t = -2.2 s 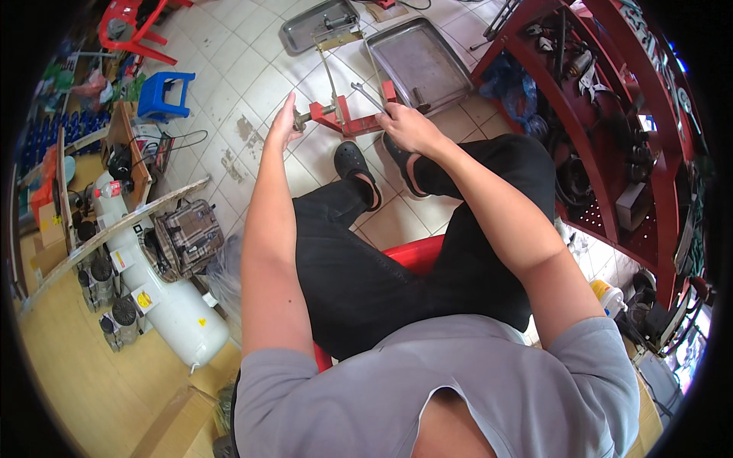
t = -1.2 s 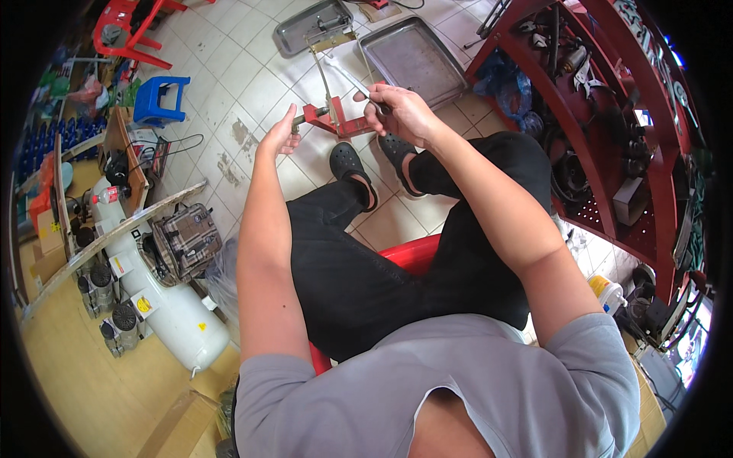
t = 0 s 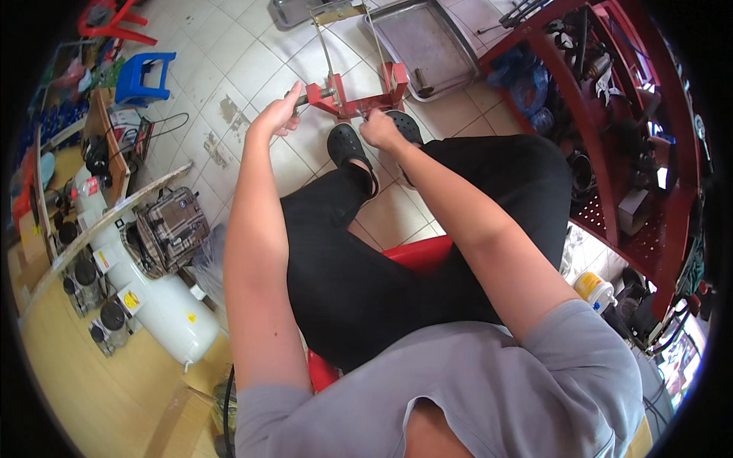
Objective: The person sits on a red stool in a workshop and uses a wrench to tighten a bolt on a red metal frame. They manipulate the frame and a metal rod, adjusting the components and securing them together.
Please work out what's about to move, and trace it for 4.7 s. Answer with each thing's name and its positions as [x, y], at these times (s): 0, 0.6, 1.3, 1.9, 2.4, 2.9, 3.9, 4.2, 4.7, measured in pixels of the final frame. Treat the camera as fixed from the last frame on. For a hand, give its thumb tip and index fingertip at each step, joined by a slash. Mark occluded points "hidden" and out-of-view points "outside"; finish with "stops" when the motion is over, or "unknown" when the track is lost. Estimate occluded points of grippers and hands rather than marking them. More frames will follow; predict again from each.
silver combination wrench: [364, 116] [338, 120] [336, 116] [339, 117] [340, 119] [338, 118] [384, 118] [377, 120] [368, 139]
right hand: [366, 123]/[370, 115] [339, 127]/[342, 118] [334, 132]/[344, 120] [338, 138]/[345, 124] [345, 123]/[337, 132] [340, 119]/[338, 129] [381, 108]/[373, 136] [370, 101]/[363, 132] [371, 149]/[355, 143]

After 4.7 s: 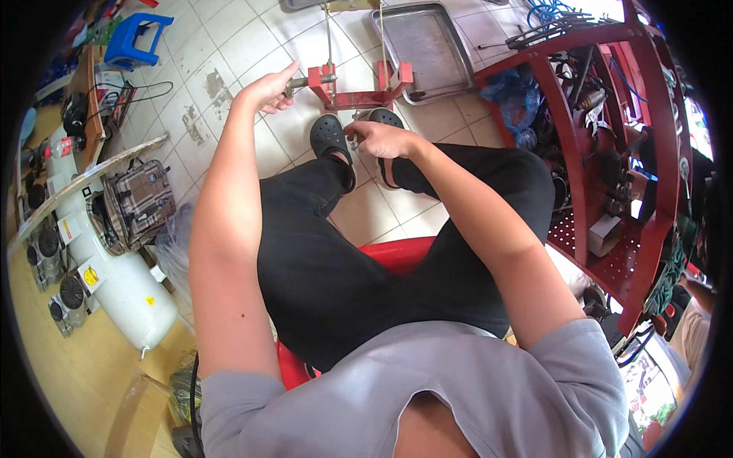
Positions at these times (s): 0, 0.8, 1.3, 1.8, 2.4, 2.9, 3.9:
silver combination wrench: [360, 131] [339, 103] [335, 102] [336, 96] [331, 101] [331, 99] [384, 107]
left hand: [300, 62]/[292, 94] [304, 63]/[294, 95] [306, 62]/[294, 95] [309, 61]/[297, 92] [303, 65]/[292, 96] [290, 68]/[287, 96] [280, 49]/[281, 77]
right hand: [362, 141]/[346, 133] [340, 123]/[344, 108] [334, 117]/[337, 107] [331, 117]/[338, 114] [328, 126]/[340, 105] [324, 127]/[337, 107] [400, 123]/[392, 116]

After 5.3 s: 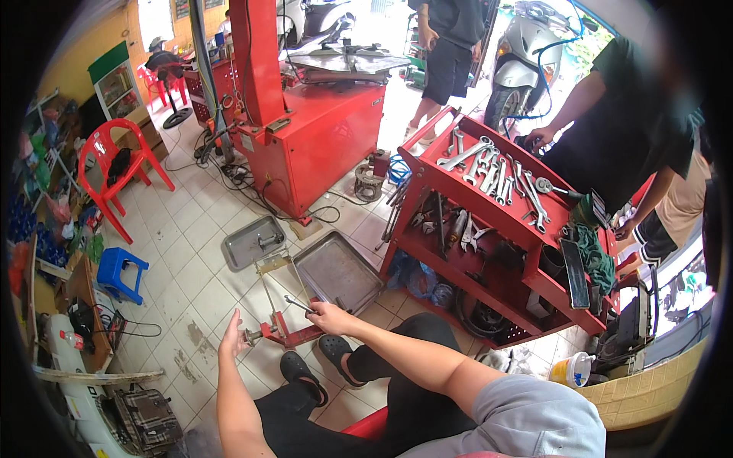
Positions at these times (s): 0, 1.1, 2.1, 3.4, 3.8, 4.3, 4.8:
silver combination wrench: [302, 306] [302, 312] [302, 333] stops
right hand: [308, 315]/[310, 313] [310, 319]/[313, 318] [313, 337]/[310, 333] stops

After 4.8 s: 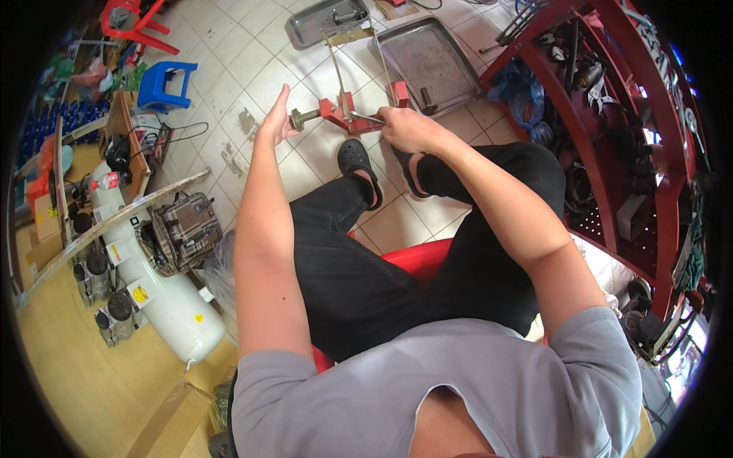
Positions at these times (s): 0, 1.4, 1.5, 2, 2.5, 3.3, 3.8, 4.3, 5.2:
left hand: [282, 87]/[281, 108] [288, 87]/[298, 113] [288, 92]/[293, 124] [283, 93]/[295, 125] [292, 91]/[300, 118] [286, 89]/[284, 108] [284, 91]/[286, 112] [290, 94]/[296, 116] [291, 108]/[295, 134]

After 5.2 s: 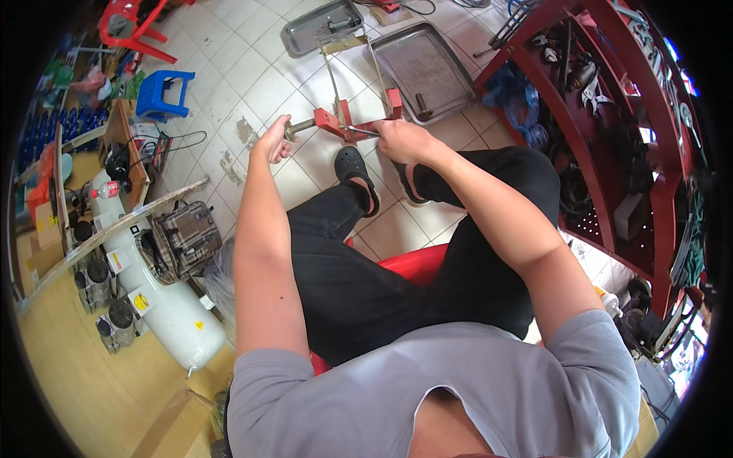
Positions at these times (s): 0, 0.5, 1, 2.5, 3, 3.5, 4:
left hand: [290, 116]/[294, 142] [287, 111]/[296, 126] [284, 110]/[294, 135] [276, 120]/[288, 129] [280, 118]/[290, 143] [280, 119]/[291, 127] [284, 123]/[291, 147]
right hand: [384, 139]/[381, 134] [376, 138]/[373, 133] [377, 142]/[374, 140] [374, 146]/[375, 148] [373, 146]/[373, 149] [376, 141]/[374, 144] [369, 139]/[368, 143]

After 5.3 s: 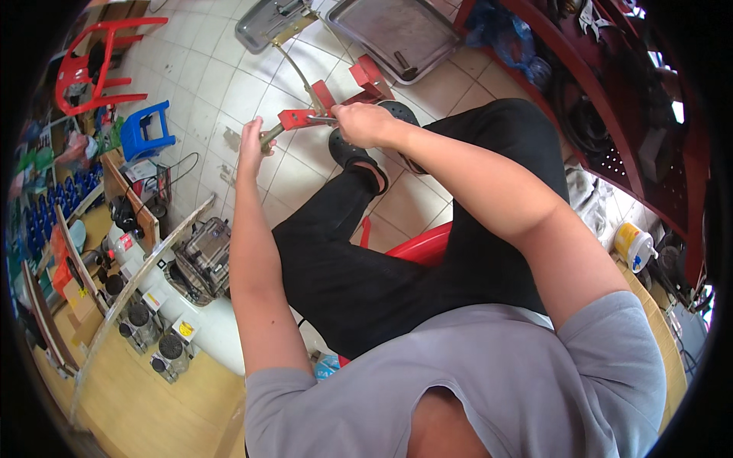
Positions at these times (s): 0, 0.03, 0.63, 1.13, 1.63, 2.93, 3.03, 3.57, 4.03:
silver combination wrench: [325, 118] [327, 117] [324, 119] [321, 106] [313, 108] [410, 24] [409, 33] [422, 48] [421, 43]
threaded metal bolt with knob: [271, 134] [272, 133] [270, 141] [215, 126] [274, 109] [401, 33] [402, 42] [415, 52] [415, 60]
left hand: [256, 119]/[263, 126] [256, 119]/[264, 125] [259, 132]/[264, 157] [191, 140]/[219, 143] [242, 128]/[265, 126] [480, 146]/[461, 136] [477, 168]/[459, 152] [486, 194]/[471, 174] [483, 183]/[468, 166]
right hand: [349, 125]/[342, 119] [350, 125]/[343, 119] [347, 126]/[343, 121] [338, 111]/[338, 97] [347, 119]/[344, 106] [413, 48]/[428, 40] [415, 52]/[430, 42] [424, 60]/[434, 54] [425, 46]/[433, 44]

